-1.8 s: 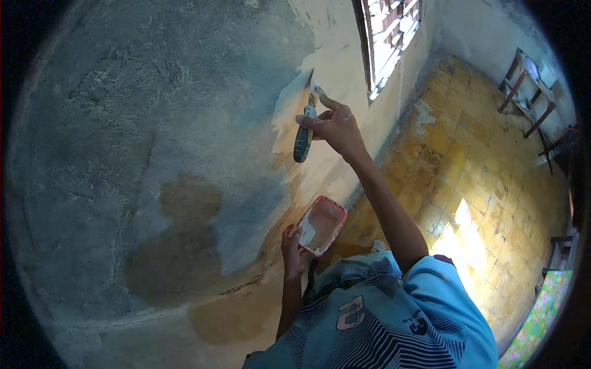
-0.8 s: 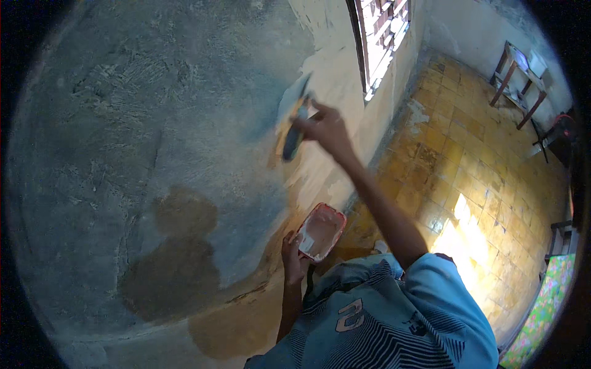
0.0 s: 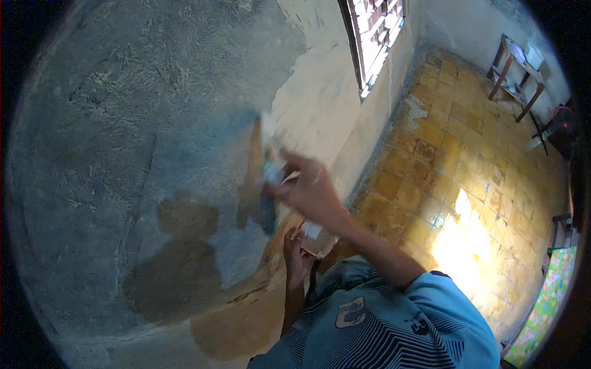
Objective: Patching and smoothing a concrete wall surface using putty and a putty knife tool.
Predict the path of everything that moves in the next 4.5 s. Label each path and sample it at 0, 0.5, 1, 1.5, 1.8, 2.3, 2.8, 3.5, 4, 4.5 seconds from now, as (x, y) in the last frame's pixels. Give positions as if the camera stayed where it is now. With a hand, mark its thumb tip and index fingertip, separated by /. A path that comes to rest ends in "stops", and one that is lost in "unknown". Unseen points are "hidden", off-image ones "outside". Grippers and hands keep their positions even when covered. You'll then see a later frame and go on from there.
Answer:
green-handled putty knife: (269, 170) (250, 189) (315, 104) (250, 218) (308, 107) (242, 224) (288, 111) (316, 96) (264, 184) (325, 103)
red plastic putty tub: (319, 238) (326, 227) (321, 237) (322, 231) (318, 239) (320, 233) (319, 240) (319, 239) (313, 244) (319, 238)
left hand: (299, 234)/(296, 228) (298, 239)/(295, 232) (297, 242)/(294, 237) (293, 244)/(290, 238) (294, 245)/(293, 239) (289, 249)/(290, 241) (295, 247)/(293, 242) stops
right hand: (267, 174)/(288, 143) (251, 192)/(258, 168) (310, 105)/(326, 88) (250, 226)/(257, 198) (303, 104)/(321, 91) (242, 234)/(247, 208) (277, 123)/(290, 112) (314, 95)/(332, 82) (268, 189)/(274, 175) (319, 102)/(330, 92)

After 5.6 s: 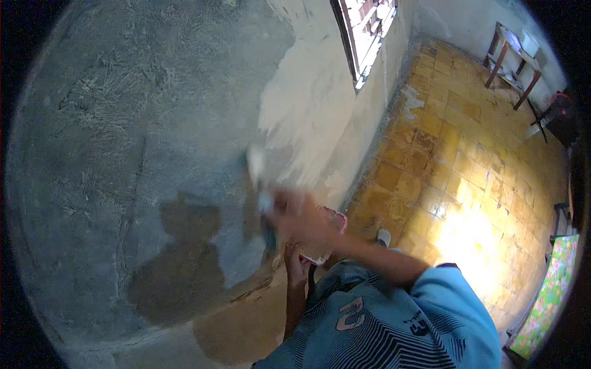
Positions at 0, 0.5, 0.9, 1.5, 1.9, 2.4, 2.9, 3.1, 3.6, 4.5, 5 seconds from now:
green-handled putty knife: (263, 197) (325, 88) (336, 211) (402, 171) (380, 160) (379, 159) (394, 81) (350, 79) (300, 114) (328, 74) (319, 88)
red plastic putty tub: (321, 235) (322, 235) (322, 222) (362, 169) (358, 152) (351, 146) (352, 181) (350, 181) (336, 201) (338, 191) (337, 189)
left hand: (295, 243)/(294, 237) (298, 241)/(299, 235) (299, 227)/(297, 219) (359, 176)/(330, 156) (369, 160)/(333, 137) (363, 151)/(328, 132) (332, 186)/(324, 184) (330, 188)/(323, 189) (317, 203)/(310, 204) (317, 197)/(310, 198) (316, 195)/(309, 196)
right hand: (264, 207)/(268, 195) (318, 89)/(326, 84) (350, 219)/(340, 201) (421, 182)/(415, 175) (393, 166)/(393, 165) (387, 149)/(393, 146) (404, 84)/(390, 78) (356, 82)/(350, 69) (305, 118)/(310, 113) (322, 80)/(328, 78) (316, 89)/(321, 85)

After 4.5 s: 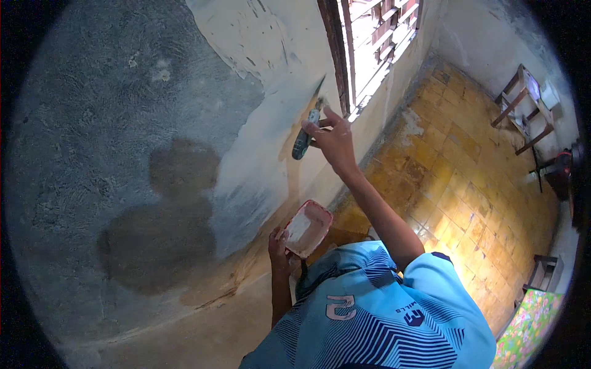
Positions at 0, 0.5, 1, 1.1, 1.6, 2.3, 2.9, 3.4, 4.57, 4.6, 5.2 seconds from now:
green-handled putty knife: (312, 120) (296, 142) (276, 201) (297, 164) (250, 215) (252, 199) (329, 252) (316, 233) (277, 270) (277, 269) (283, 265)
red plastic putty tub: (307, 229) (306, 228) (309, 235) (308, 230) (306, 241) (297, 255) (294, 230) (303, 230) (279, 225) (277, 225) (272, 222)
left hand: (284, 233)/(279, 229) (283, 232)/(279, 227) (287, 234)/(285, 228) (287, 234)/(283, 230) (279, 251)/(276, 244) (278, 255)/(275, 247) (266, 240)/(270, 220) (281, 236)/(273, 215) (262, 244)/(250, 212) (259, 244)/(248, 213) (253, 238)/(240, 214)
right hand: (303, 129)/(312, 122) (290, 146)/(300, 135) (276, 208)/(284, 181) (294, 168)/(307, 144) (250, 232)/(255, 209) (248, 215)/(256, 200) (343, 262)/(334, 246) (327, 240)/(328, 236) (288, 278)/(299, 274) (287, 278)/(299, 274) (297, 274)/(306, 270)

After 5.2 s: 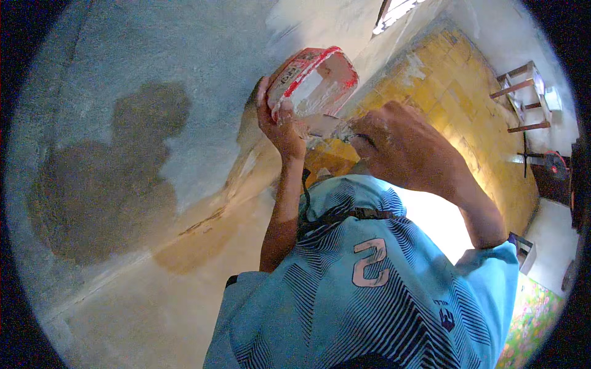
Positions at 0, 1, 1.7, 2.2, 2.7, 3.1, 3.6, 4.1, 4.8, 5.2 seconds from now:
green-handled putty knife: (339, 129) (337, 129) (346, 118) (326, 129) (338, 120) (346, 129) (350, 116) (311, 66) (183, 21) (163, 78)
red plastic putty tub: (313, 88) (328, 94) (325, 96) (333, 90) (335, 82) (343, 92) (314, 104) (281, 134) (239, 187) (231, 182)
left hand: (289, 101)/(267, 80) (301, 101)/(284, 89) (278, 113)/(285, 94) (288, 115)/(286, 91) (314, 103)/(300, 89) (320, 109)/(311, 96) (273, 117)/(287, 104) (250, 153)/(261, 138) (212, 203)/(224, 188) (205, 198)/(214, 181)
right hand: (362, 139)/(367, 140) (345, 136)/(348, 132) (364, 130)/(365, 129) (333, 138)/(333, 135) (348, 142)/(353, 138) (362, 153)/(364, 138) (379, 137)/(368, 108) (332, 94)/(322, 80) (166, 67)/(178, 38) (156, 116)/(169, 82)

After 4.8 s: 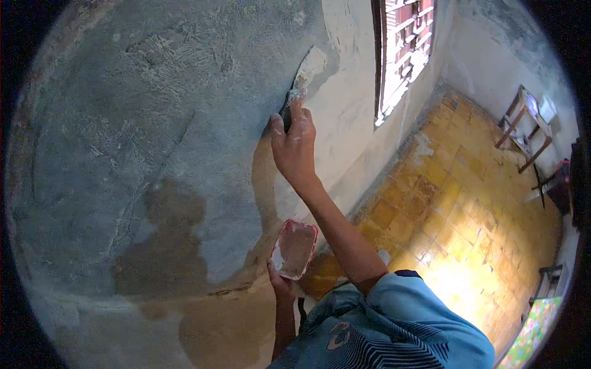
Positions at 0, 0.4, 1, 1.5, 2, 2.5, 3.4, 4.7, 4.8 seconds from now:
green-handled putty knife: (298, 89) (282, 125) (299, 92) (327, 73) (324, 209) (388, 220) (294, 104) (347, 65) (318, 84)
red plastic putty tub: (294, 249) (286, 244) (282, 250) (286, 242) (304, 220) (310, 199) (279, 241) stops
left hand: (267, 261)/(277, 250) (260, 256)/(267, 243) (253, 261)/(264, 251) (256, 255)/(266, 240) (266, 226)/(277, 213) (278, 210)/(286, 205) (252, 251)/(260, 244) stops
right hand: (278, 119)/(291, 100) (270, 153)/(284, 131) (290, 113)/(297, 99) (323, 91)/(324, 85) (357, 236)/(338, 208) (413, 240)/(397, 222) (291, 113)/(299, 117) (339, 74)/(336, 70) (319, 91)/(318, 83)

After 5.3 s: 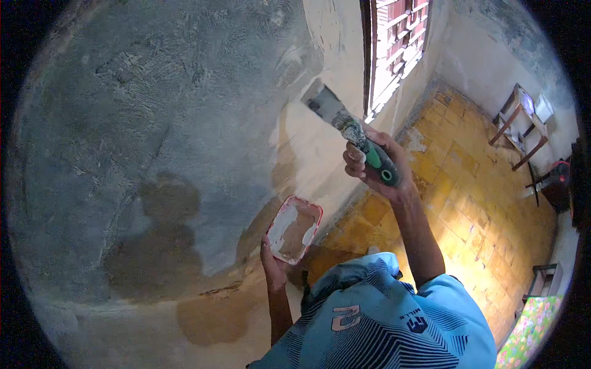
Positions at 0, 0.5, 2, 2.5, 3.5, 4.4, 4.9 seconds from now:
green-handled putty knife: (353, 131) (369, 163) (373, 173) (372, 169) (376, 169) (258, 137) (311, 106)
red plastic putty tub: (294, 229) (315, 181) (342, 168) (338, 181) (326, 197) (278, 255) (286, 258)
left hand: (263, 237)/(272, 227) (274, 184)/(288, 176) (356, 170)/(315, 159) (350, 175)/(309, 172) (290, 196)/(281, 198) (250, 247)/(256, 245) (256, 249)/(259, 250)
right hand: (371, 131)/(345, 127) (398, 185)/(378, 166) (380, 164)/(368, 174) (370, 172)/(374, 173) (390, 161)/(381, 172) (258, 148)/(262, 139) (307, 104)/(307, 101)

